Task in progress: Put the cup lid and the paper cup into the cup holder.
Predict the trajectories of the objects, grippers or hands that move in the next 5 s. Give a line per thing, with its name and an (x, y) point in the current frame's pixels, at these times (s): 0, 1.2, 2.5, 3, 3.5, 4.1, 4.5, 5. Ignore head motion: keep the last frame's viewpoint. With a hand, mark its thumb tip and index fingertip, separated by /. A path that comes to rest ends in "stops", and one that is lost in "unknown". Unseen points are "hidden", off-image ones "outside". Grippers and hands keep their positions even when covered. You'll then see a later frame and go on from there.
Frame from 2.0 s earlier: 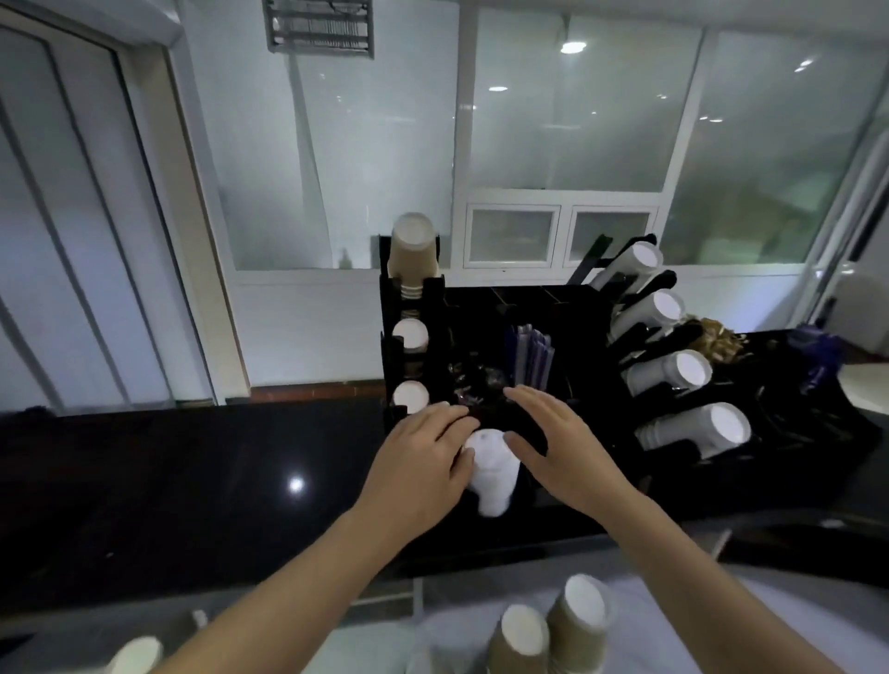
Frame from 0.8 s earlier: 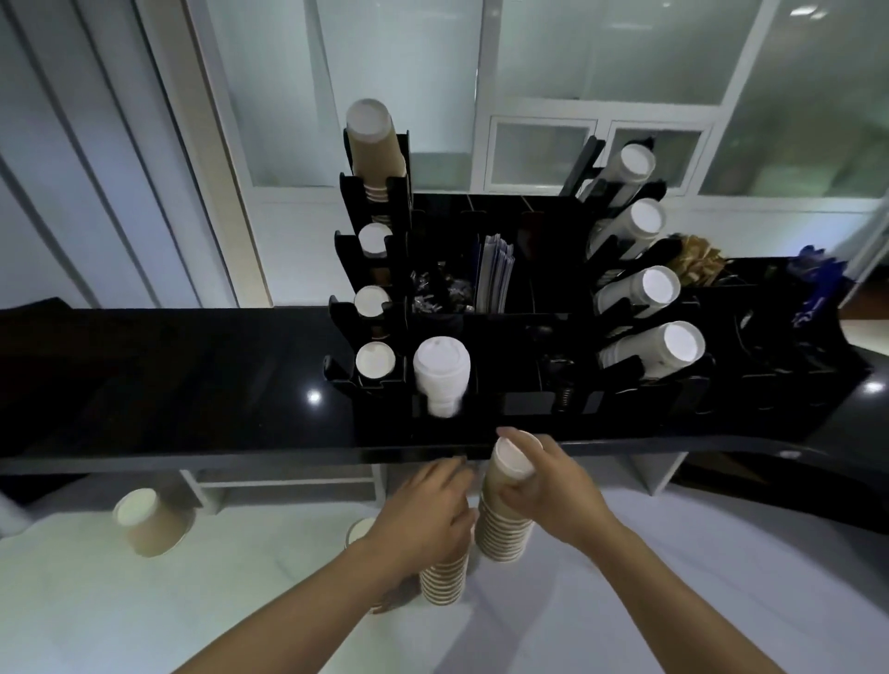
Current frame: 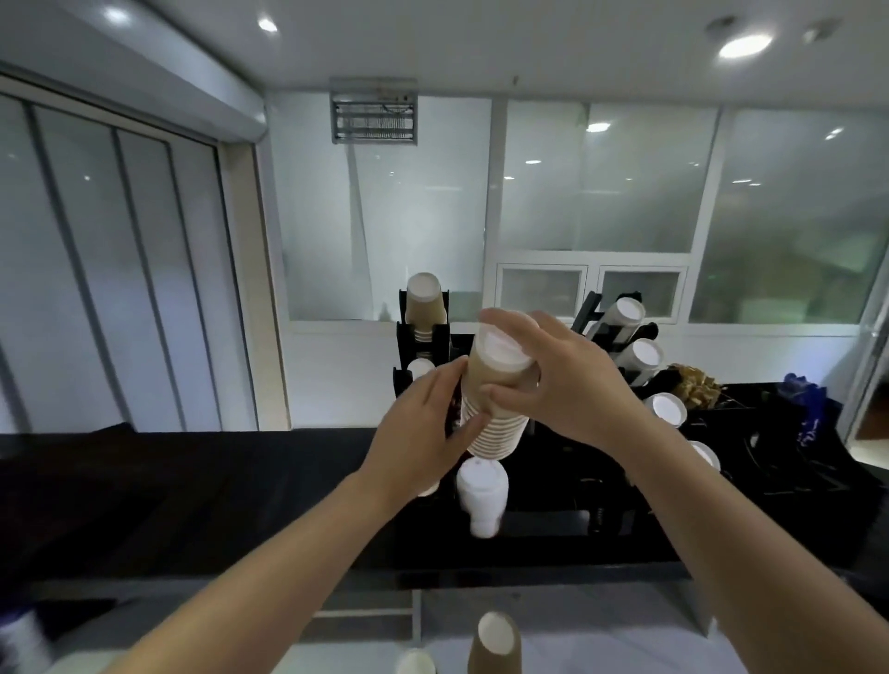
stack of brown paper cups: (496, 392) (407, 329) (417, 339) stops
stack of brown paper cups: (495, 648) (495, 648) (495, 648) (495, 648) (487, 673) (479, 521) (441, 383) (409, 365)
left hand: (485, 412)/(465, 356) (388, 402)/(396, 361) (419, 493)/(428, 457) (457, 644)/(463, 599) outside/(465, 625) (474, 550)/(454, 481) (434, 410)/(409, 347) (390, 395)/(382, 340)
right hand: (487, 393)/(483, 311) (403, 333)/(405, 286) (447, 456)/(450, 412) (474, 643)/(475, 584) outside/(496, 598) (472, 532)/(489, 446) (431, 390)/(450, 304) (398, 375)/(413, 307)

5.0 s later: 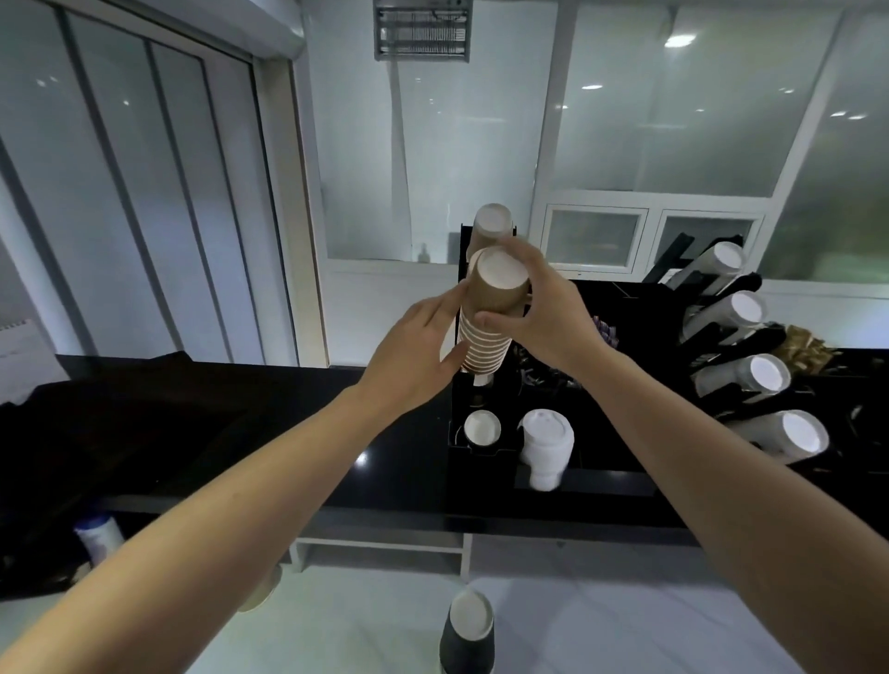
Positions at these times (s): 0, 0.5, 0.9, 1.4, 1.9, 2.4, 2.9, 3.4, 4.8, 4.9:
stack of brown paper cups: (490, 308) (486, 336) stops
stack of black paper cups: (468, 635) (468, 635) (468, 635) (468, 635) (468, 635) (468, 635) (467, 651) (505, 569) (486, 428) (483, 427)
left hand: (465, 341)/(459, 278) (461, 368)/(460, 319) (463, 393)/(461, 348) (462, 410)/(455, 363) (481, 509)/(484, 463) (464, 599)/(460, 550) (429, 652)/(458, 602) (484, 567)/(501, 532) (439, 488)/(462, 435) (437, 489)/(459, 437)
right hand: (478, 318)/(500, 240) (473, 354)/(489, 292) (477, 360)/(496, 303) (478, 368)/(514, 296) (498, 483)/(503, 438) (482, 616)/(485, 554) (457, 663)/(464, 589) (513, 605)/(521, 516) (484, 446)/(495, 393) (481, 444)/(492, 392)

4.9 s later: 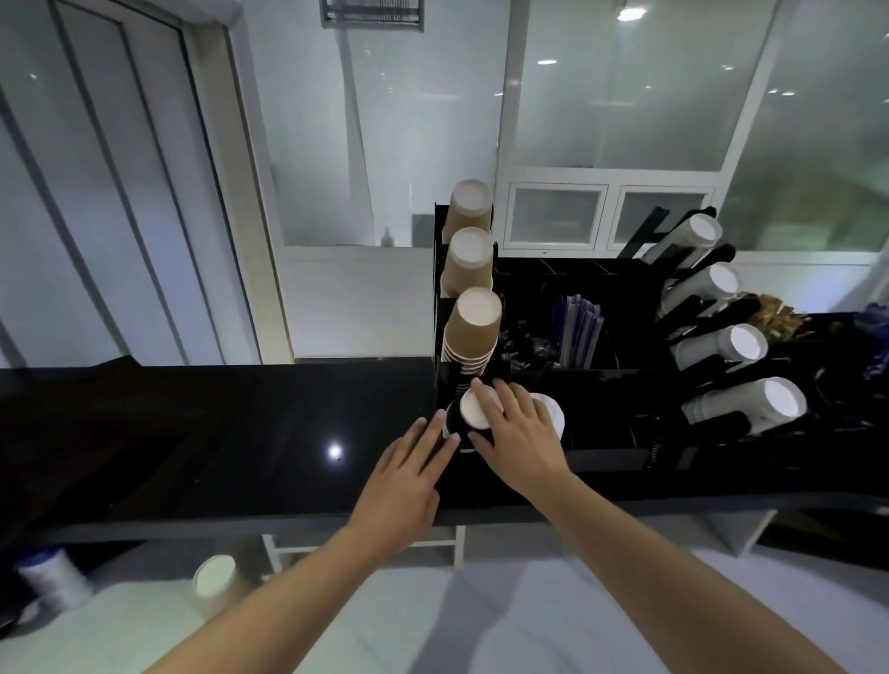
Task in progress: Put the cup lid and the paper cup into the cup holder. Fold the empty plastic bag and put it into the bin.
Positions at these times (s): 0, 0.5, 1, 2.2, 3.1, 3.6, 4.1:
left hand: (430, 487)/(451, 430) (448, 486)/(463, 434) (627, 576)/(644, 553) unknown
right hand: (473, 435)/(481, 381) (486, 435)/(494, 383) (703, 567)/(701, 524) unknown

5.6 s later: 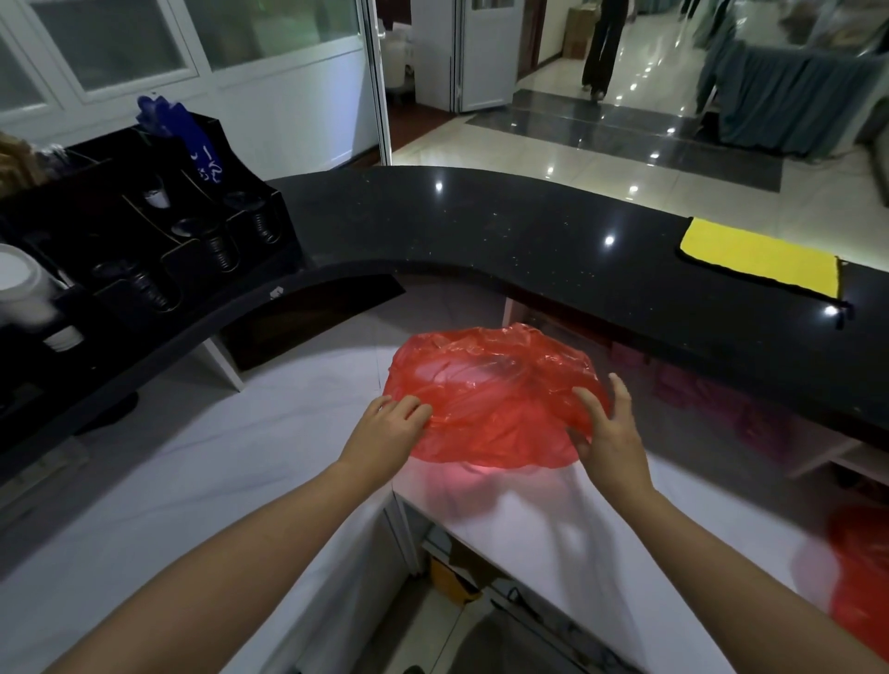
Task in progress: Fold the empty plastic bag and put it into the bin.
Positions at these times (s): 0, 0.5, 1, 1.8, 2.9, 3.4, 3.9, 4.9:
red plastic bag: (493, 399) (495, 410) (478, 407) (465, 343) (465, 437) (440, 417) (438, 424) (438, 424)
left hand: (419, 429)/(424, 417) (386, 426)/(395, 420) (377, 421)/(379, 419) (350, 335)/(353, 324) (459, 477)/(454, 450) (439, 476)/(431, 413) (413, 462)/(407, 408) (415, 413)/(412, 380)
right hand: (569, 433)/(575, 394) (582, 432)/(572, 420) (556, 458)/(568, 423) (580, 339)/(579, 332) (535, 439)/(537, 436) (463, 464)/(471, 410) (464, 461)/(485, 419) (461, 415)/(476, 380)

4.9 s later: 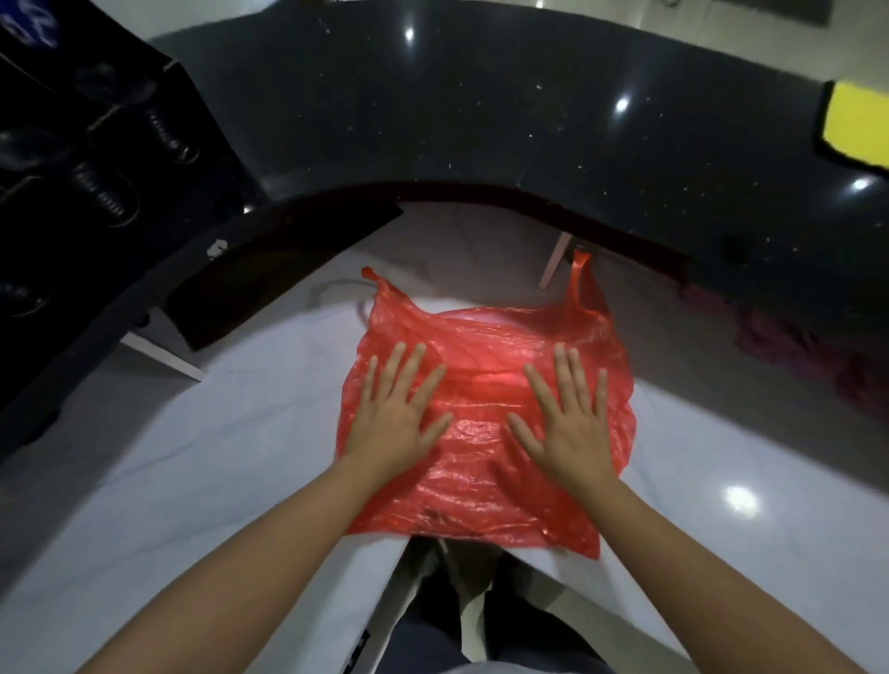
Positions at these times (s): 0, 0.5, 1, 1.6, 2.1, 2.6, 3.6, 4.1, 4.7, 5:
red plastic bag: (483, 428) (480, 419) (497, 437) (508, 451) (496, 429) (500, 461) (470, 467) (563, 493) (571, 489) (557, 481)
left hand: (450, 412)/(439, 362) (447, 383)/(428, 329) (463, 410)/(440, 365) (455, 477)/(442, 430) (450, 360)/(431, 314) (447, 397)/(421, 350) (379, 426)/(375, 390) (530, 444)/(532, 408) (623, 477)/(618, 449) (647, 519)/(652, 506)
right hand: (514, 414)/(530, 362) (521, 362)/(540, 330) (503, 386)/(516, 347) (564, 461)/(572, 421) (561, 344)/(572, 318) (576, 385)/(589, 353) (452, 468)/(480, 427) (577, 502)/(572, 468) (659, 543)/(645, 499) (668, 513)/(646, 481)

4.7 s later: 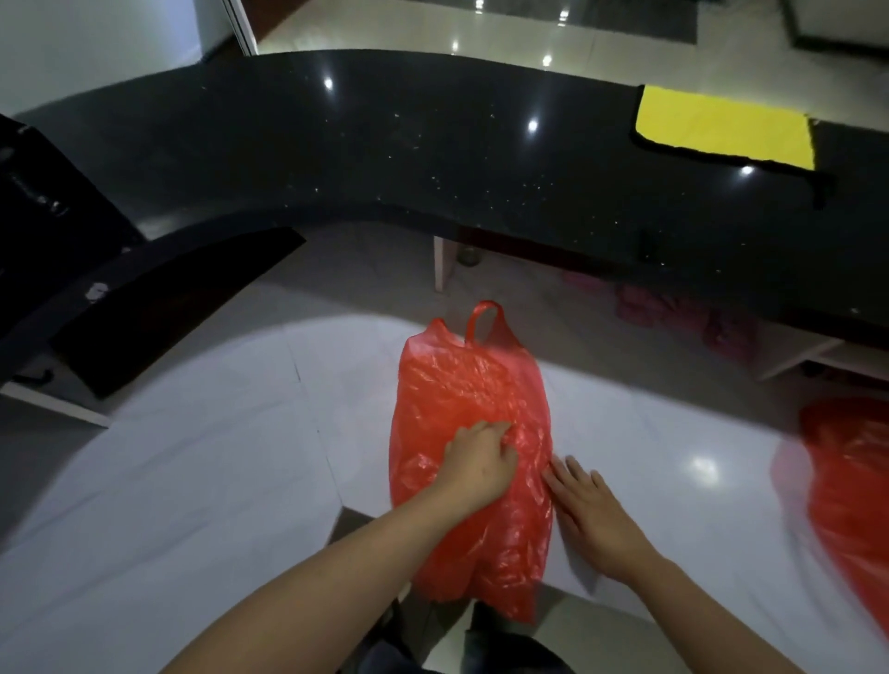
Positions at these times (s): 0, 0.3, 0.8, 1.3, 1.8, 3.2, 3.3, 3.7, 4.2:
red plastic bag: (469, 466) (460, 461) (456, 460) (454, 468) (481, 436) (497, 454) (503, 454) (512, 455) (518, 455)
left hand: (510, 444)/(509, 422) (538, 479)/(549, 468) (514, 545)/(542, 499) (445, 530)/(437, 476) (440, 514)/(453, 477) (470, 442)/(453, 393) (467, 441)/(451, 394) (465, 439)/(451, 393) (478, 433)/(468, 401)
right hand: (557, 502)/(544, 465) (563, 473)/(543, 447) (505, 449)/(473, 430) (553, 488)/(550, 473) (593, 425)/(598, 429) (533, 434)/(550, 397) (542, 436)/(557, 400) (594, 443)/(607, 408) (642, 454)/(669, 428)

